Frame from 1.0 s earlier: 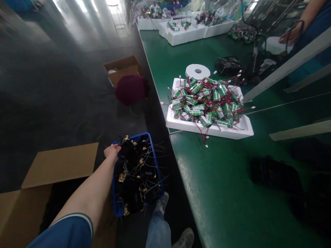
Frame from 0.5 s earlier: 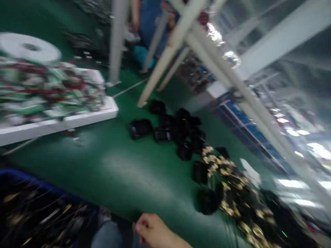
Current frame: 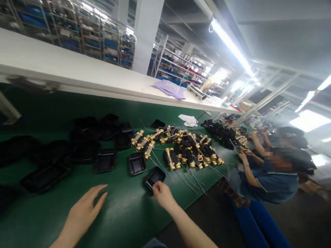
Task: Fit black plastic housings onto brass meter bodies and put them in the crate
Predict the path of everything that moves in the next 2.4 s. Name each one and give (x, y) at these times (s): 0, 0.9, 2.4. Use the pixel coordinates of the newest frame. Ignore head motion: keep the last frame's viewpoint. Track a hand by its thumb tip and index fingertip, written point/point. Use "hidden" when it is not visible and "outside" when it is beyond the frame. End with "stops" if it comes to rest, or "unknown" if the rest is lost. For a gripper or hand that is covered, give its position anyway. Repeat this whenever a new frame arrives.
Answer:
black plastic housing: (137, 164) (118, 179) (93, 241)
black plastic housing: (155, 178) (147, 188) (147, 188)
brass meter body with wires: (170, 158) (161, 163) hidden
left hand: (104, 196)/(105, 186) (120, 180)/(118, 178) (87, 236)/(84, 230)
right hand: (155, 187)/(153, 189) (156, 161)/(160, 162) unknown

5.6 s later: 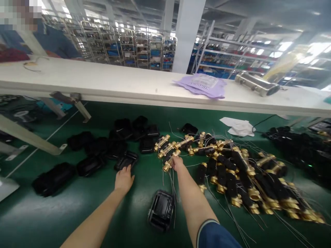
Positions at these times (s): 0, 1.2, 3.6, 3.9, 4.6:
black plastic housing: (126, 161) outside hidden (86, 231) outside
left hand: (133, 174)/(130, 165) (84, 224)/(82, 229) unknown

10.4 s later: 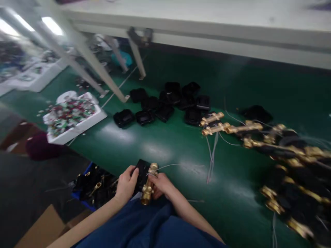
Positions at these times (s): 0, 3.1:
black plastic housing: (142, 174) (97, 196)
left hand: (140, 167)/(141, 170) (96, 201)/(100, 206)

